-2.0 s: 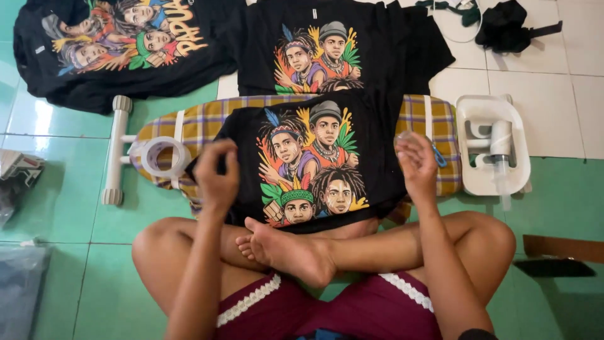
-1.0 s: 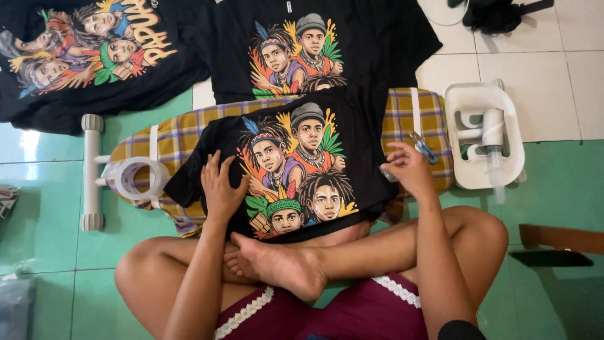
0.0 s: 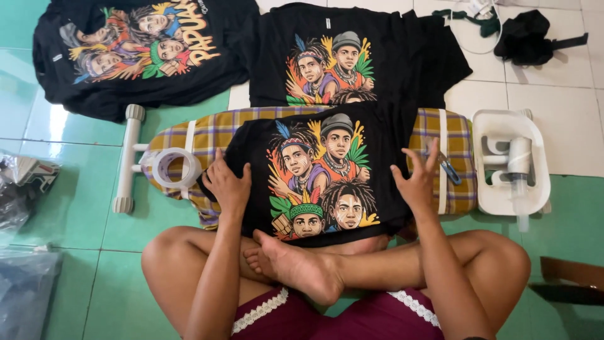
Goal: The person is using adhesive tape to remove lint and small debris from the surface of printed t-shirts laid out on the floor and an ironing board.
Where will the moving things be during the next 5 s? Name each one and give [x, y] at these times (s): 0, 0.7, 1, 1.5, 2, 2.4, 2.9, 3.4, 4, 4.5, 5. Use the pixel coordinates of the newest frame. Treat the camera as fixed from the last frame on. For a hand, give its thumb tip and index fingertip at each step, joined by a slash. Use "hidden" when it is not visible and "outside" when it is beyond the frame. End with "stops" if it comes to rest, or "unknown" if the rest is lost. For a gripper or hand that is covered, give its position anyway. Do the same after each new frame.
black printed t-shirt: [316, 178] [316, 178] [316, 178] [316, 178] [316, 178] [316, 178] [316, 178] [316, 178] [316, 178] [325, 180] [346, 186]
small piece of clear adhesive tape: [429, 147] [315, 151] [325, 142] [375, 137] [310, 137] [320, 132] [412, 143] [381, 141] [378, 142] [385, 141] [385, 140]
left hand: [250, 167]/[223, 149] [281, 182]/[275, 157] [285, 181]/[273, 155] [286, 179]/[270, 152] [276, 180]/[268, 157] [281, 177]/[268, 152] [278, 176]/[271, 152] [320, 178]/[318, 153] [304, 175]/[298, 146] [292, 159]/[284, 148] [315, 166]/[327, 154]
right hand: [394, 165]/[405, 149] [281, 185]/[288, 151] [289, 184]/[296, 151] [326, 164]/[342, 135] [283, 169]/[290, 142] [293, 163]/[299, 136] [364, 169]/[380, 143] [342, 171]/[352, 145] [342, 172]/[347, 148] [343, 167]/[351, 147] [350, 169]/[354, 164]

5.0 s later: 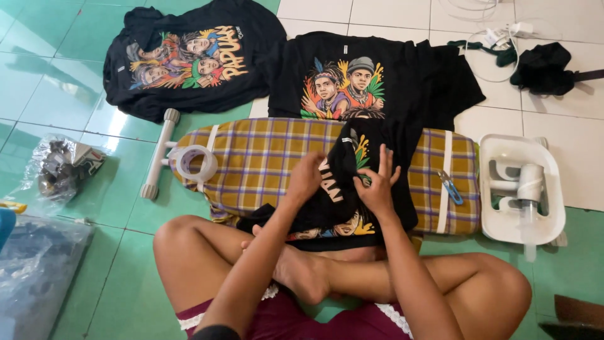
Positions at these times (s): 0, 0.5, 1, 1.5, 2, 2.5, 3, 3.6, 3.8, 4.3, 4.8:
black printed t-shirt: [347, 194] [349, 196] [339, 191] [317, 200] [317, 173] [316, 167] [321, 170] [314, 178] stops
small piece of clear adhesive tape: [388, 153] [378, 169] [373, 157] [367, 143] [390, 122] [410, 173] [394, 176] [431, 175] [428, 171] [338, 175] [360, 194]
left hand: [319, 173]/[331, 163] [325, 173]/[336, 161] [291, 192]/[291, 180] [277, 194]/[273, 185] [245, 150]/[245, 137] [284, 175]/[275, 196] [284, 172]/[279, 170] [233, 181]/[226, 185] [240, 176]/[234, 178] [291, 188]/[289, 186] [297, 203]/[280, 160]
right hand: [353, 179]/[357, 174] [359, 180]/[359, 185] [332, 209]/[340, 193] [359, 172]/[356, 163] [383, 152]/[378, 136] [367, 180]/[380, 188] [359, 188]/[367, 189] [403, 179]/[411, 185] [396, 175]/[405, 180] [351, 163]/[353, 155] [371, 173]/[368, 164]

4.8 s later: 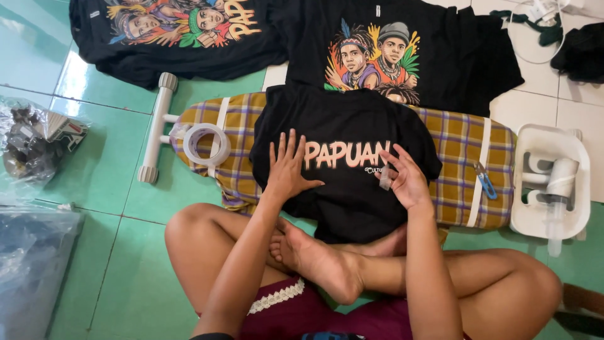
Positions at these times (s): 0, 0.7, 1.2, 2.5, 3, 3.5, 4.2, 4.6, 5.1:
black printed t-shirt: [344, 162] [344, 162] [344, 162] [344, 162] [344, 162] [353, 165] [316, 175] [372, 215] [365, 228]
small piece of clear adhesive tape: [386, 178] [390, 178] [387, 172] [402, 171] [399, 201] hidden hidden hidden hidden
left hand: [321, 187]/[303, 138] [312, 166]/[281, 132] [310, 164]/[283, 131] [336, 186]/[324, 147] [340, 193]/[335, 192] [342, 182]/[338, 177] [322, 162]/[321, 151] [351, 219]/[370, 191] [250, 195]/[280, 170]
right hand: [402, 156]/[397, 146] [400, 161]/[397, 144] [399, 161]/[398, 144] [413, 162]/[413, 146] [393, 182]/[390, 177] [422, 175]/[426, 176] [381, 183]/[378, 174] [383, 180]/[398, 153] [469, 234]/[457, 230]

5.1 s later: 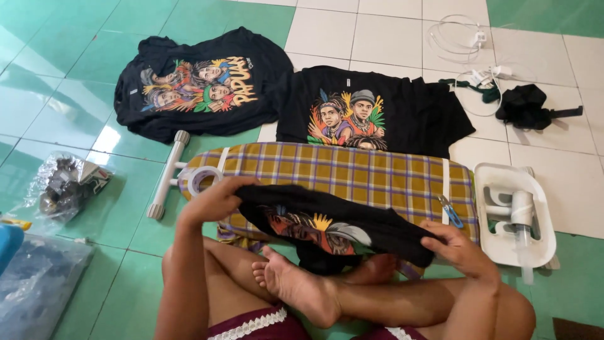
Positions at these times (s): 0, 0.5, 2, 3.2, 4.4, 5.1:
black printed t-shirt: [326, 227] [321, 191] [325, 197] [328, 191] stops
left hand: [233, 202]/[259, 183] [260, 168]/[251, 157] [280, 200]/[272, 202] [304, 215]/[292, 178] [305, 215]/[294, 176] [295, 193]/[280, 167]
right hand: [422, 238]/[414, 239] [384, 178]/[395, 170] [391, 211]/[404, 215] [378, 168]/[372, 167] [374, 192]/[381, 175] [372, 192]/[378, 178]

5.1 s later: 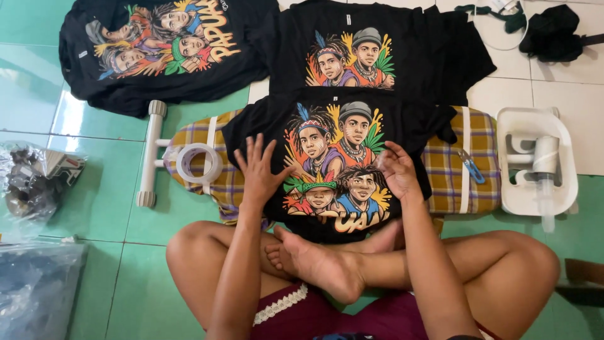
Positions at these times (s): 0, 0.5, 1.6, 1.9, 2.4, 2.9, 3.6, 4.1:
small piece of clear adhesive tape: [383, 161] [379, 163] [334, 166] [336, 164] [332, 163] [337, 167] [362, 163] [364, 159]
left hand: [295, 171]/[274, 142] [316, 185]/[297, 148] [316, 187]/[299, 150] [315, 187]/[299, 150] [319, 189]/[319, 157] [325, 192]/[319, 156] [323, 193]/[331, 168] [322, 191]/[314, 155]
right hand: [382, 159]/[388, 142] [379, 155]/[381, 150] [329, 166]/[323, 156] [331, 165]/[327, 155] [334, 170]/[335, 158] [334, 167]/[334, 164] [367, 151]/[367, 152] [372, 149]/[369, 151]

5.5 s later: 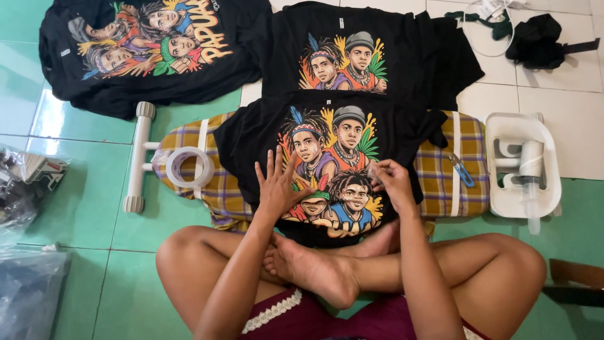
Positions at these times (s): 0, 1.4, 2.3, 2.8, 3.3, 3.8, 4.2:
small piece of clear adhesive tape: [374, 173] [385, 104] [383, 104] [387, 107] [327, 133] [321, 154] [355, 165]
left hand: [316, 191]/[295, 150] [315, 192]/[295, 151] [315, 190]/[294, 149] [312, 191]/[286, 146] [297, 173]/[267, 141] [284, 164]/[266, 141] [277, 162]/[264, 142]
right hand: [374, 168]/[375, 166] [344, 133]/[363, 109] [355, 126]/[368, 106] [360, 127]/[386, 104] [325, 127]/[338, 103] [318, 150]/[317, 137] [361, 155]/[359, 145]

